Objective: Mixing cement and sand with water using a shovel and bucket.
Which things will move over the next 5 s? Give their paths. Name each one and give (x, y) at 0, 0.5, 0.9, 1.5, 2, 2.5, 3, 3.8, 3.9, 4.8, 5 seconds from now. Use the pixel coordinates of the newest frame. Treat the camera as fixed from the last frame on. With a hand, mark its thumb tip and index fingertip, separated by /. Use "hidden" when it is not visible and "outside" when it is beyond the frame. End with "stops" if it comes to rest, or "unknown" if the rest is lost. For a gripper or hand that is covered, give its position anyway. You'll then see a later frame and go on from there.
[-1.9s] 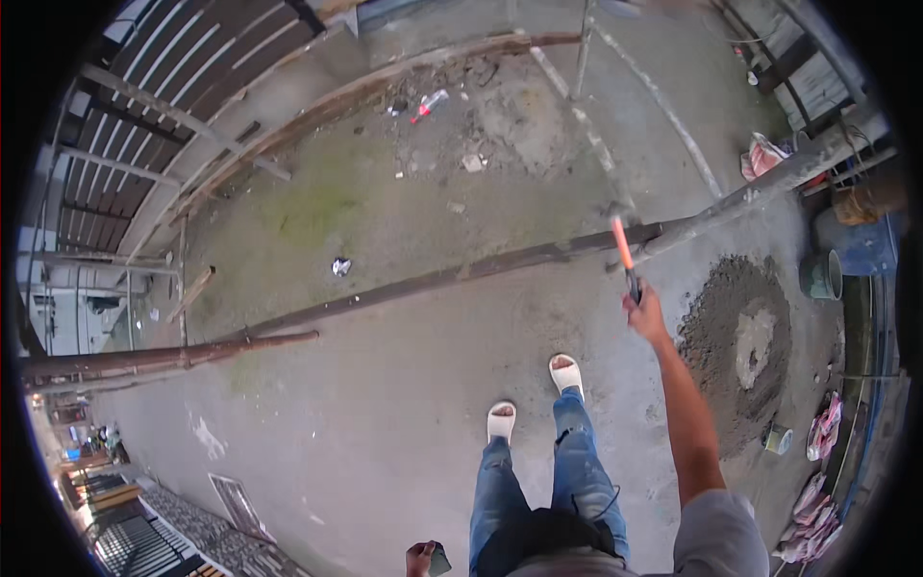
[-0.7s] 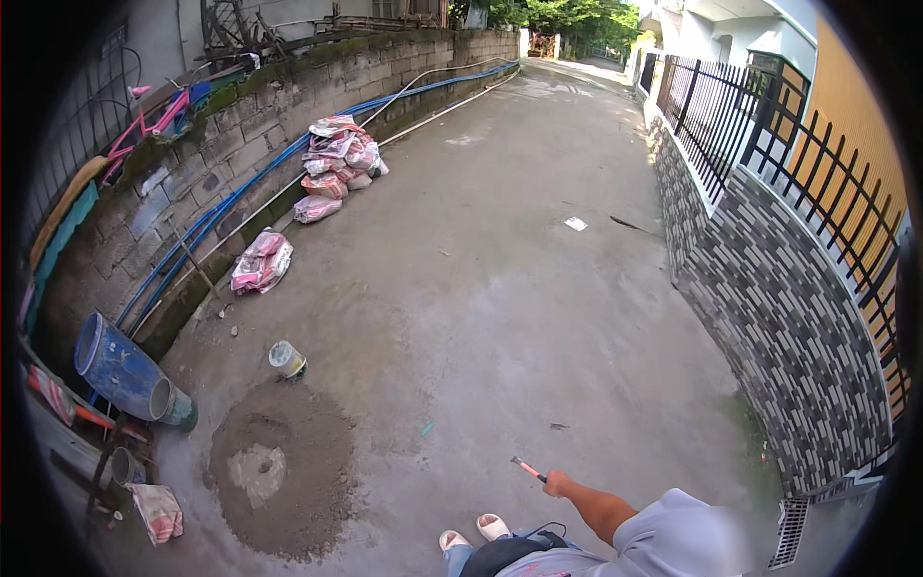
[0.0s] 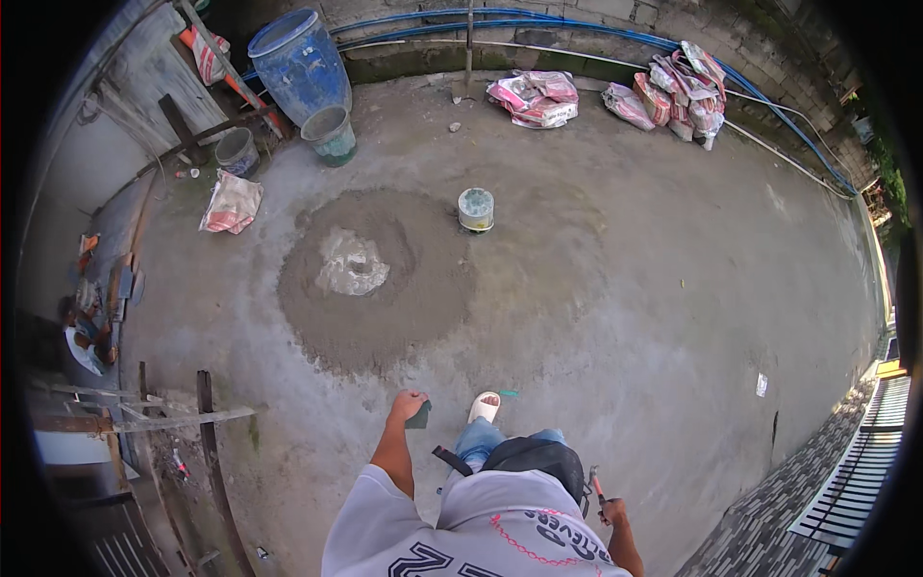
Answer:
orange-handled claw hammer: (598, 492) (626, 299) (577, 208) (520, 210) (517, 201) (517, 189) (512, 195) (497, 196) (498, 182) (524, 186) (514, 190)
dark teal phone: (418, 414) (443, 350) (482, 325) (500, 266) (503, 251) (506, 240) (507, 239) stops
left hand: (425, 395)/(420, 400) (440, 326)/(434, 337) (471, 308)/(469, 310) (493, 246)/(484, 260) (497, 235)/(481, 250) (499, 225)/(488, 237) (494, 229)/(493, 234) stops
right hand: (601, 501)/(600, 507) (637, 314)/(638, 309) (601, 223)/(596, 219) (536, 213)/(540, 212) (528, 204)/(528, 200) (528, 192)/(531, 191) (525, 194)/(529, 191) (514, 195)/(518, 191) (513, 191)/(517, 189) (534, 195)/(536, 191) (528, 193)/(531, 189)

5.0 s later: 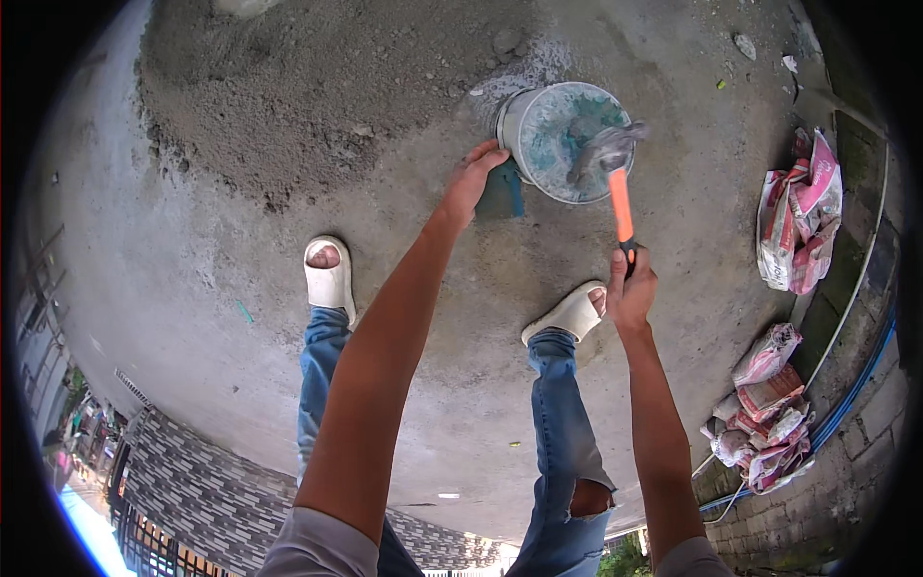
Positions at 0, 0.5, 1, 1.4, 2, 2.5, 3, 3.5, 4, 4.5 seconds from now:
orange-handled claw hammer: (622, 205) (618, 183) (617, 176) (630, 228) (647, 228) (650, 195) (705, 242) (678, 292) (663, 255) (768, 198)
cement-stained green bucket with yellow label: (564, 140) (573, 144) (576, 147) (579, 144) (588, 141) (571, 142) (597, 144) (621, 158) (533, 113) (546, 92)
dark teal phone: (500, 190) (508, 204) (508, 203) (510, 204) (525, 200) (510, 200) (566, 217) (634, 212) (478, 198) (487, 179)
left hand: (501, 151)/(501, 144) (530, 164)/(502, 140) (539, 173)/(501, 151) (543, 171)/(500, 149) (549, 167)/(511, 142) (542, 167)/(499, 141) (594, 179)/(551, 166) (653, 222)/(596, 161) (497, 161)/(483, 154) (504, 129)/(487, 133)
right hand: (614, 253)/(628, 254) (618, 229)/(630, 231) (626, 229)/(638, 233) (634, 263)/(645, 263) (639, 262)/(651, 261) (646, 241)/(656, 242) (675, 274)/(670, 287) (664, 322)/(656, 338) (662, 297)/(647, 286) (761, 240)/(745, 223)

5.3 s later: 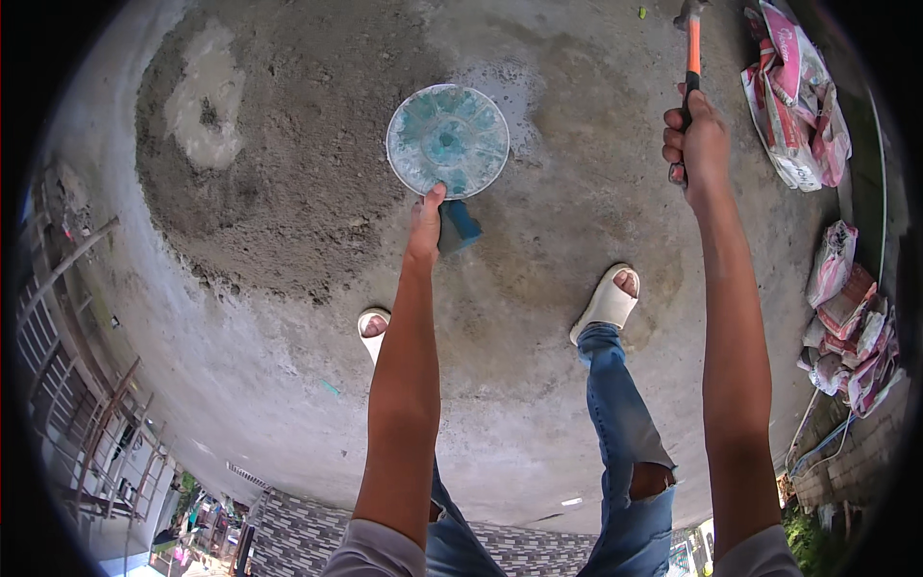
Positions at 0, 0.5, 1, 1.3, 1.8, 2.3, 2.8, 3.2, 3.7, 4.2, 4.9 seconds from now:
orange-handled claw hammer: (692, 65) (640, 76) (628, 106) (707, 62) (742, 83) (636, 207) (698, 291) (685, 300) (668, 242) (649, 229) (661, 201)
cement-stained green bucket with yellow label: (448, 141) (447, 140) (448, 141) (455, 139) (447, 141) (452, 139) (496, 180) (504, 191) (529, 195) stops
dark teal phone: (457, 226) (455, 222) (452, 220) (459, 220) (450, 220) (457, 219) (499, 229) (536, 240) (532, 262) (526, 268) (521, 267)
left hand: (437, 186)/(446, 186) (440, 183)/(442, 180) (434, 183)/(439, 182) (443, 177)/(446, 175) (436, 174)/(439, 174) (445, 177)/(447, 173) (561, 226)/(488, 184) (555, 236)/(487, 190) (534, 232)/(515, 222) (537, 233)/(509, 219) (537, 235)/(504, 221)
right hand: (683, 96)/(667, 106) (654, 105)/(638, 118) (650, 133)/(638, 142) (668, 82)/(658, 88) (722, 102)/(705, 103) (646, 241)/(646, 250) (703, 321)/(698, 319) (688, 336)/(683, 330) (672, 297)/(674, 280) (649, 260)/(659, 247) (660, 245)/(668, 246)

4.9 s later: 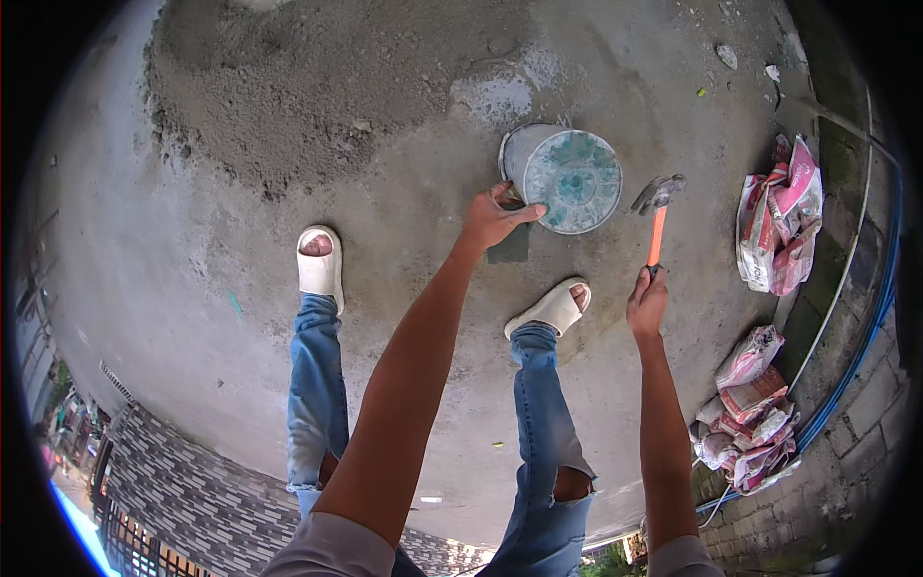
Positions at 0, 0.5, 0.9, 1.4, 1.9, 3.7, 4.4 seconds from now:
orange-handled claw hammer: (656, 238) (633, 240) (703, 274) (683, 254) (648, 261) (629, 293) (639, 271)
dark teal phone: (508, 241) (451, 352) (414, 403) (400, 386) (399, 388) (423, 378) (402, 379)
left hand: (543, 216)/(506, 194) (474, 307)/(463, 291) (438, 371)/(431, 353) (421, 352)/(413, 335) (421, 353)/(412, 335) (429, 347)/(420, 329) (419, 349)/(410, 332)
right hand: (641, 272)/(646, 277) (613, 267)/(622, 269) (655, 292)/(647, 271) (632, 262)/(626, 264) (607, 288)/(605, 283) (595, 289)/(606, 285) (590, 287)/(591, 294)

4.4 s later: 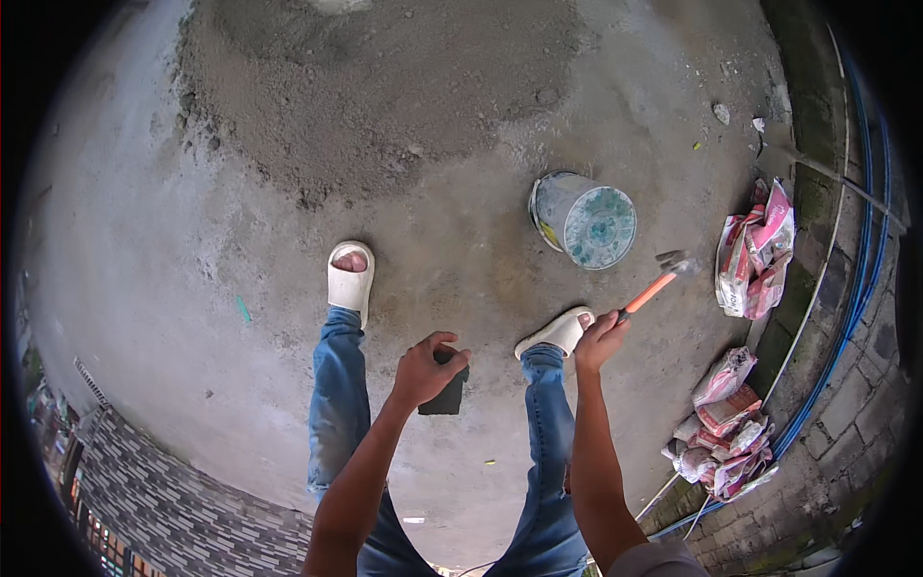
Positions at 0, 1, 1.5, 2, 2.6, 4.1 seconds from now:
orange-handled claw hammer: (646, 294) (665, 267) (627, 223) (658, 255) (671, 278) (627, 273)
cement-stained green bucket with yellow label: (583, 219) (583, 219) (589, 217) (608, 233) (583, 226) (583, 226)
right hand: (606, 307)/(605, 313) (625, 276)/(625, 287) (605, 246)/(614, 258) (635, 271)/(635, 279) (655, 302)/(642, 302) (610, 299)/(613, 304)

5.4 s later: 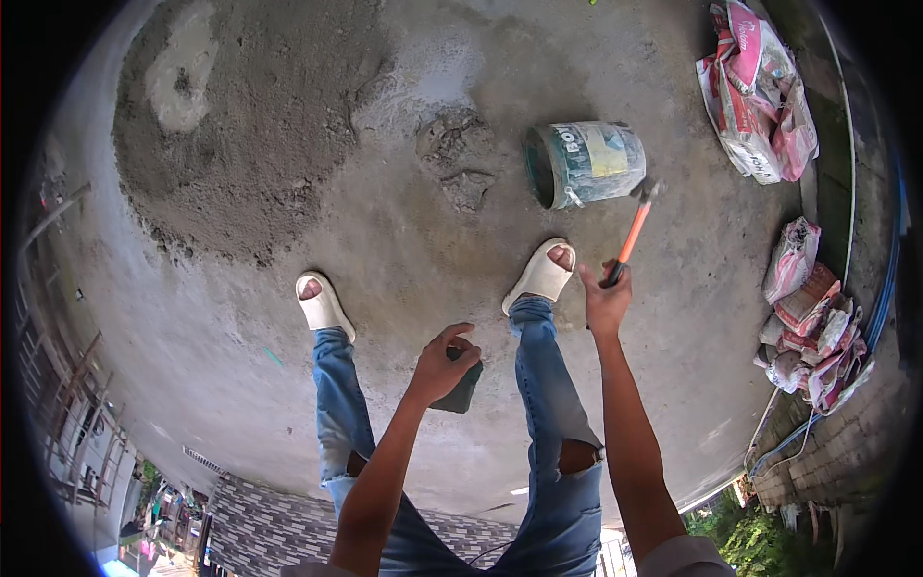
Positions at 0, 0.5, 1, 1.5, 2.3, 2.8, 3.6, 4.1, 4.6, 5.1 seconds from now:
orange-handled claw hammer: (630, 239) (653, 140) (622, 204) (667, 240) (660, 163) (665, 182) (639, 186) (718, 211) (638, 293) (650, 283)
cement-stained green bucket with yellow label: (584, 163) (630, 159) (561, 202) (565, 216) (579, 198) (567, 201) (563, 206) (509, 185) (496, 181) outside
dark teal phone: (459, 385) (406, 404) (429, 371) (508, 284) hidden hidden hidden (517, 227) (498, 208) hidden
left hand: (475, 353)/(470, 331) (412, 375)/(408, 357) (438, 339)/(437, 321) (543, 252)/(522, 219) (627, 245)/(618, 239) (616, 247)/(615, 234) (618, 242)/(619, 230) (535, 177)/(527, 179) (529, 166)/(507, 168) (567, 40)/(550, 15)
right hand: (583, 265)/(604, 270) (622, 177)/(634, 186) (580, 232)/(599, 234) (626, 265)/(643, 266) (688, 211)/(687, 192) (678, 224)/(679, 227) (664, 233)/(670, 236) (709, 238)/(692, 254) (637, 319)/(623, 334) (649, 309)/(633, 324)

